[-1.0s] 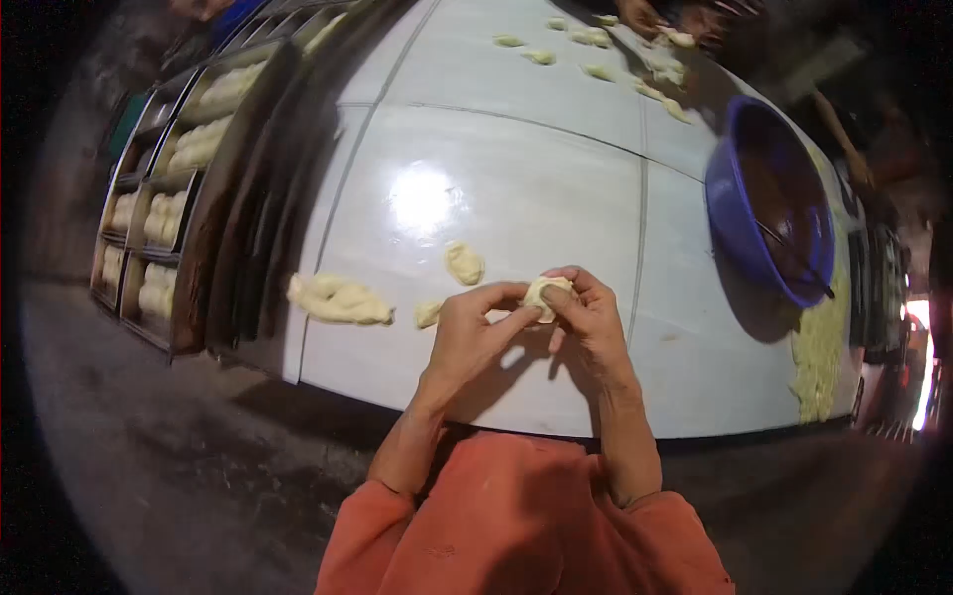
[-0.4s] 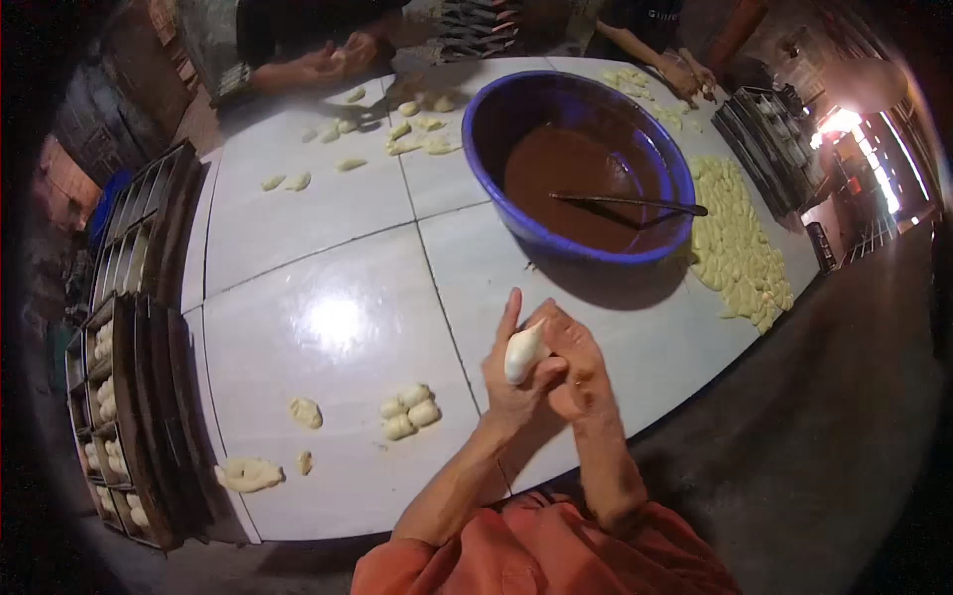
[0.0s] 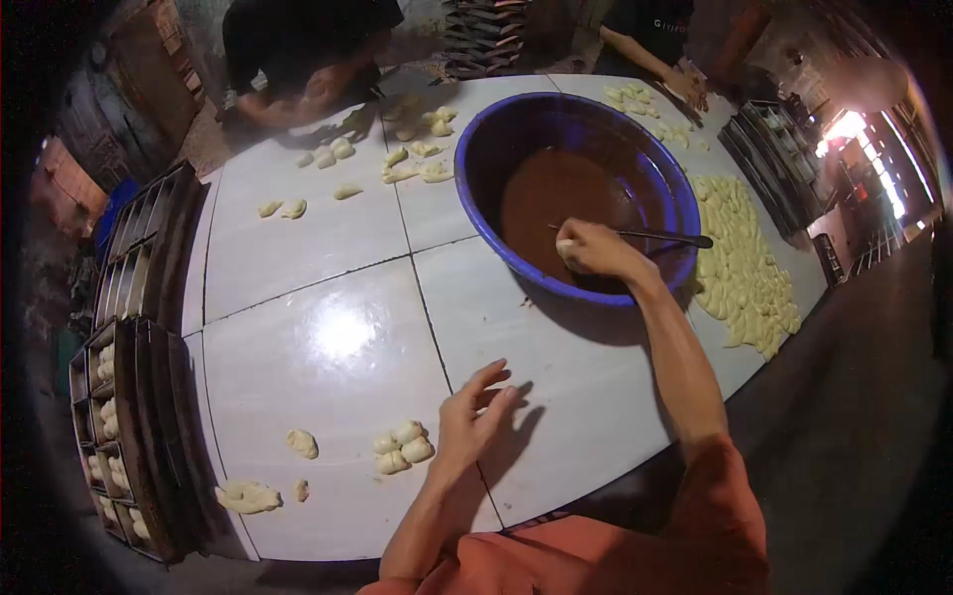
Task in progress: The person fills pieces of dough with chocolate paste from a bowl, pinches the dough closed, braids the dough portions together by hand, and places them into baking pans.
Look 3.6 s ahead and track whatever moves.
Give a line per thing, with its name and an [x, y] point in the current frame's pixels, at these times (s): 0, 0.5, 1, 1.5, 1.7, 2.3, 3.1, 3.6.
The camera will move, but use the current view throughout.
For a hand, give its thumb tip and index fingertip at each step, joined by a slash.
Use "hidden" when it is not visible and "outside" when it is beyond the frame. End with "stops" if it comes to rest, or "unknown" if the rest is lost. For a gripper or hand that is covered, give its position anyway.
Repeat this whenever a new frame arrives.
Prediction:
small dough piece: [567, 247] [561, 276] [442, 375] [392, 416] [397, 417] [411, 448] [382, 467] [382, 467]
left hand: [511, 387]/[501, 357] [523, 351]/[529, 334] [426, 383]/[430, 365] [367, 399]/[383, 385] [378, 421]/[385, 402] [382, 436]/[391, 412] [240, 515]/[234, 506] [244, 490]/[241, 481]
right hand: [560, 242]/[559, 237] [559, 228]/[550, 238] [430, 402]/[428, 354] [392, 436]/[383, 408] [390, 436]/[387, 410] [410, 456]/[408, 438] [269, 509]/[259, 487] [258, 483]/[262, 482]

